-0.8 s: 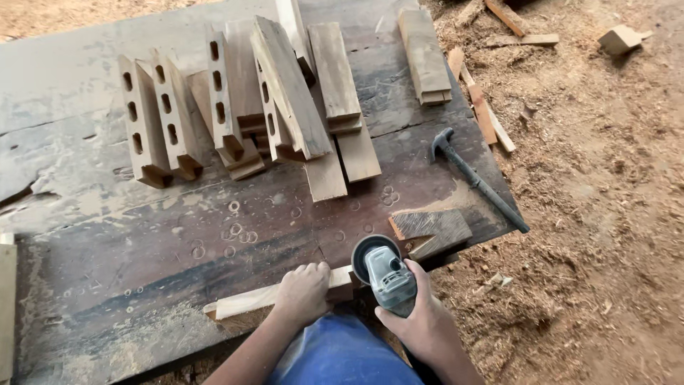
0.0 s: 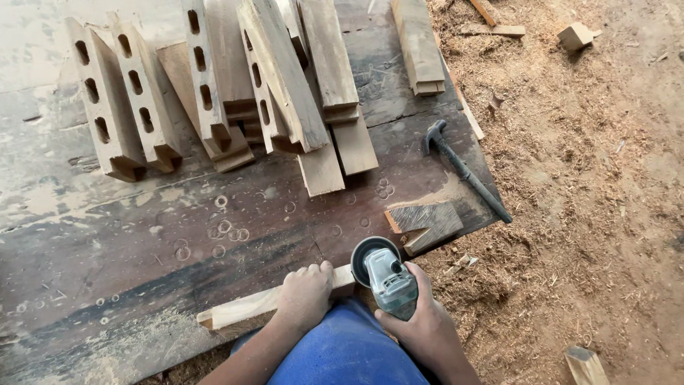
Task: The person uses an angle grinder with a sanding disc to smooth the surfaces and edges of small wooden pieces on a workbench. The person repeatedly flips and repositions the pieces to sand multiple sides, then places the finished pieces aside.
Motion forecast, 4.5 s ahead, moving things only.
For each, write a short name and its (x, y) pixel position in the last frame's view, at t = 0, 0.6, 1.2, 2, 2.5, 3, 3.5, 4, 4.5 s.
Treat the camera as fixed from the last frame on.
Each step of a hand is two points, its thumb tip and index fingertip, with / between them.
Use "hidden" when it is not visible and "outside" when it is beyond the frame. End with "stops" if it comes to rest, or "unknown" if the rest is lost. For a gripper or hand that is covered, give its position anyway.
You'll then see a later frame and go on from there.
angle grinder with sanding disc: (389, 280) (388, 283) (398, 282) (418, 280) (398, 283) (395, 283) (396, 284) (395, 283) (410, 278)
left hand: (330, 300)/(323, 277) (327, 297)/(323, 277) (326, 294)/(324, 276) (321, 287)/(322, 269) (328, 290)/(326, 256) stops
right hand: (378, 315)/(411, 259) (375, 314)/(408, 264) (385, 313)/(419, 263) (400, 308)/(438, 262) (389, 321)/(418, 261) (389, 318)/(414, 259) (389, 321)/(413, 261) (390, 320)/(413, 260) (402, 314)/(430, 257)

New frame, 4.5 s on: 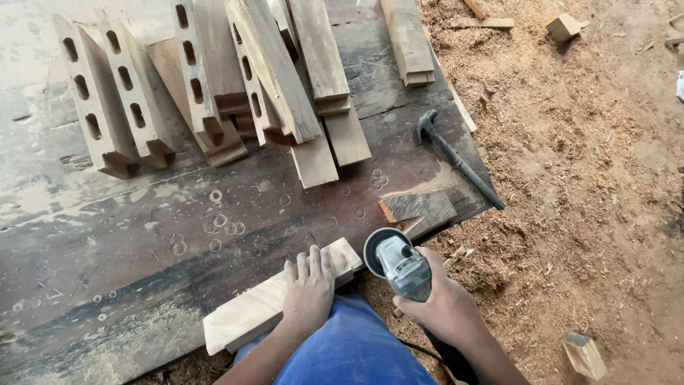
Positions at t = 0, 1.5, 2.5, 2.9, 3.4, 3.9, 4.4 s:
angle grinder with sanding disc: (403, 267) (381, 256) stops
pale wooden rail with mortise slots and tenon ends: (278, 297) (263, 274) stops
left hand: (320, 284)/(321, 247) (314, 262)/(313, 244) (318, 268)/(314, 243) (321, 273)/(313, 243) stops
right hand: (395, 303)/(422, 247) (373, 294)/(404, 237) (369, 289)/(398, 233) stops

